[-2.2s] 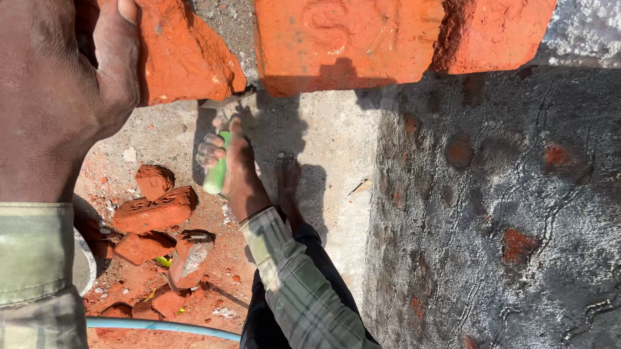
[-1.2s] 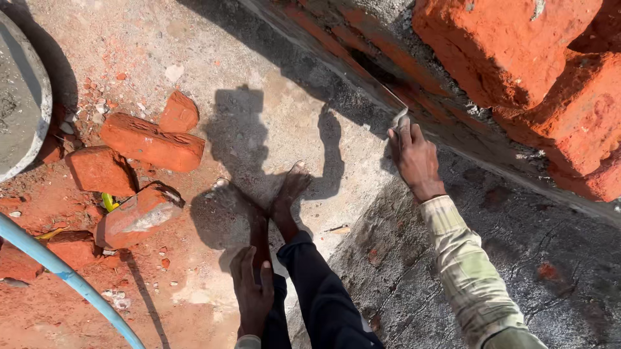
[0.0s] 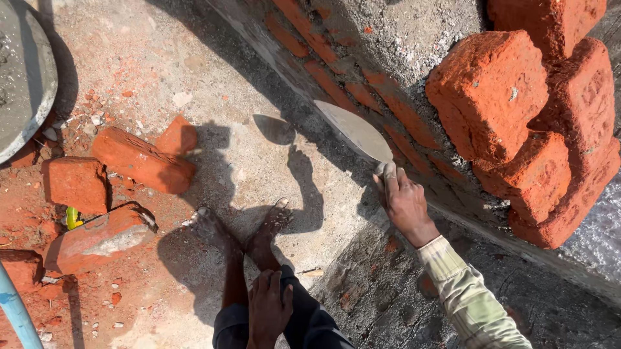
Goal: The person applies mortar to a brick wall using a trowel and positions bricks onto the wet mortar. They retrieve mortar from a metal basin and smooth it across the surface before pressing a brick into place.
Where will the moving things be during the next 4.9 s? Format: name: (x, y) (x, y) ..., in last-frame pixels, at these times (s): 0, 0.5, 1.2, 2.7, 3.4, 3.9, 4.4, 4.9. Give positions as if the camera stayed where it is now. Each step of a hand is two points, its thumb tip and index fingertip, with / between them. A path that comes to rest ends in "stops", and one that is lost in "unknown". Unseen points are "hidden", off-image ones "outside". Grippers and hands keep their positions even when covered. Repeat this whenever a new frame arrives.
steel trowel with green handle: (361, 138) (397, 169) (399, 208) (31, 104) (32, 133) (73, 152) (36, 110) (77, 139)
left hand: (287, 281)/(275, 267) (294, 273)/(283, 259) (287, 267)/(277, 256) (233, 236)/(228, 229) (205, 207)/(204, 199) (193, 212)/(198, 204) (190, 217)/(195, 210) (189, 218)/(192, 211)
right hand: (376, 175)/(388, 162) (407, 181)/(419, 170) (403, 237)/(408, 234) (71, 110)/(84, 87) (45, 120)/(44, 102) (63, 150)/(82, 143) (46, 102)/(39, 90) (80, 130)/(88, 118)

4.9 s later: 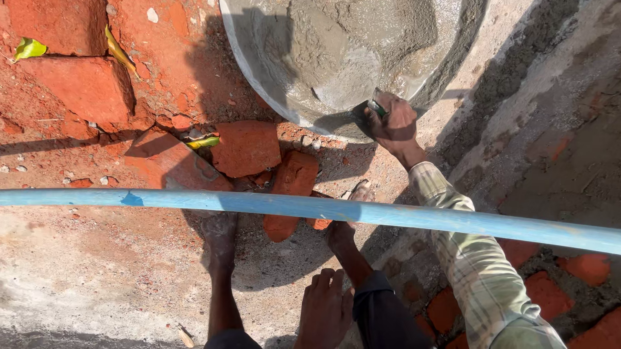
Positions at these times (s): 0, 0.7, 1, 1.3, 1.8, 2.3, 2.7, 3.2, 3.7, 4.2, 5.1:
steel trowel with green handle: (349, 89) (413, 91) (431, 134) (408, 265) (353, 330) outside outside (383, 347) (376, 340) (380, 342) outside
left hand: (350, 291)/(340, 273) (342, 301)/(333, 279) (331, 315)/(328, 293) (319, 344)/(319, 322) outside outside outside outside outside outside outside
right hand: (368, 107)/(376, 108) (413, 125)/(411, 119) (422, 190)/(421, 184) (396, 292)/(398, 284) (339, 346)/(343, 341) outside outside outside outside outside outside

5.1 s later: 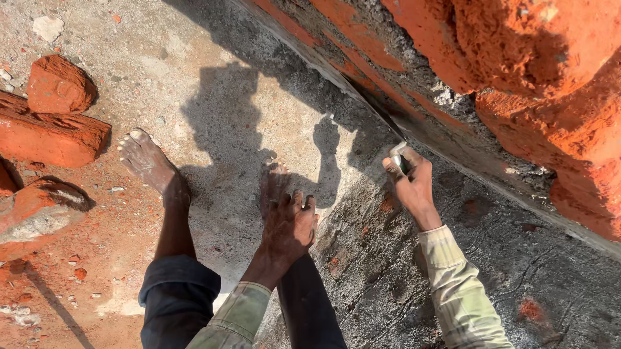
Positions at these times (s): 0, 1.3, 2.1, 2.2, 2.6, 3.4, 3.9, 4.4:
steel trowel with green handle: (388, 124) outside outside outside outside outside (169, 70) (286, 81)
left hand: (315, 217)/(310, 202) (296, 164)/(288, 157) (218, 172)/(208, 165) (212, 173)/(196, 161) (219, 159)/(211, 147) (205, 214)/(192, 202) (260, 223)/(251, 204) (269, 222)/(259, 202)
right hand: (384, 158)/(388, 157) outside outside outside outside outside (197, 106)/(189, 89) (277, 123)/(283, 114)

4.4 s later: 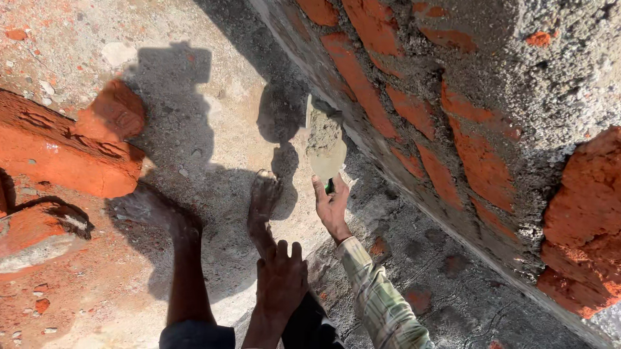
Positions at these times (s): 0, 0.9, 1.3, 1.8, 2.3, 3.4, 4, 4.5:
steel trowel with green handle: (326, 145) (348, 148) (333, 121) (326, 122) (301, 89) (379, 81) (306, 80) (381, 93)
left hand: (307, 265)/(297, 247) (301, 260)/(290, 248) (297, 262)/(287, 248) (296, 259)/(285, 245) (285, 261)/(274, 244) (287, 252)/(274, 238) (285, 255)/(273, 244) (285, 252)/(272, 236)
right hand: (316, 178)/(319, 171) (334, 186)/(339, 185) (327, 166)/(329, 161) (317, 167)/(322, 167) (298, 146)/(300, 137) (364, 154)/(360, 144) (301, 127)/(306, 131) (364, 164)/(364, 157)

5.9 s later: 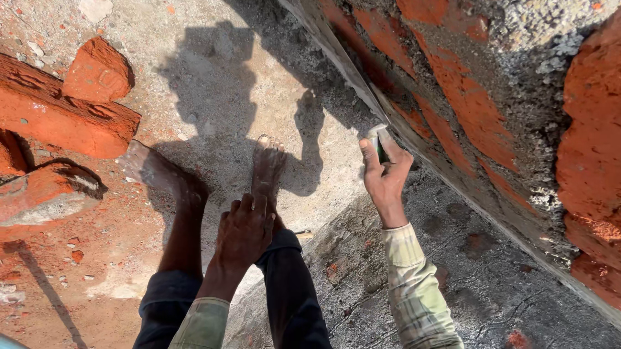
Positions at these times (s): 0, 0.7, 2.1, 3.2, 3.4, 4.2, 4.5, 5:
steel trowel with green handle: (369, 101) (388, 124) (204, 68) outside outside outside outside outside
left hand: (271, 217)/(261, 195) (269, 214)/(258, 196) (262, 181)/(250, 167) (215, 93)/(191, 87) (191, 89)/(179, 84) (183, 95)/(181, 91) (191, 74)/(178, 77) (182, 75)/(165, 74)
right hand: (364, 141)/(368, 142) (386, 166)/(390, 162) (247, 129)/(265, 137) outside outside outside outside outside

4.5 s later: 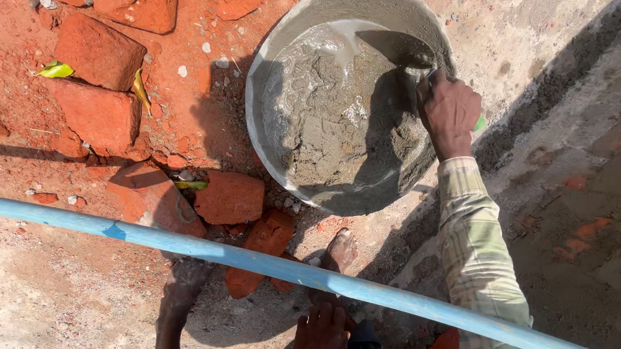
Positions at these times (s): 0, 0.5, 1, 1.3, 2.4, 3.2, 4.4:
steel trowel with green handle: (403, 53) (384, 110) (361, 130) (397, 153) (399, 184) (367, 171) (364, 343)
left hand: (345, 337)/(335, 316) (347, 334)/(337, 310) (349, 337)/(338, 311) (346, 336)/(337, 314) (342, 331)/(332, 309) (334, 335)/(325, 317) outside
right hand: (417, 82)/(433, 87) (422, 123)/(434, 125) (382, 155)/(387, 164) (424, 182)/(431, 187) (415, 218)/(420, 216) (369, 194)/(373, 199) outside

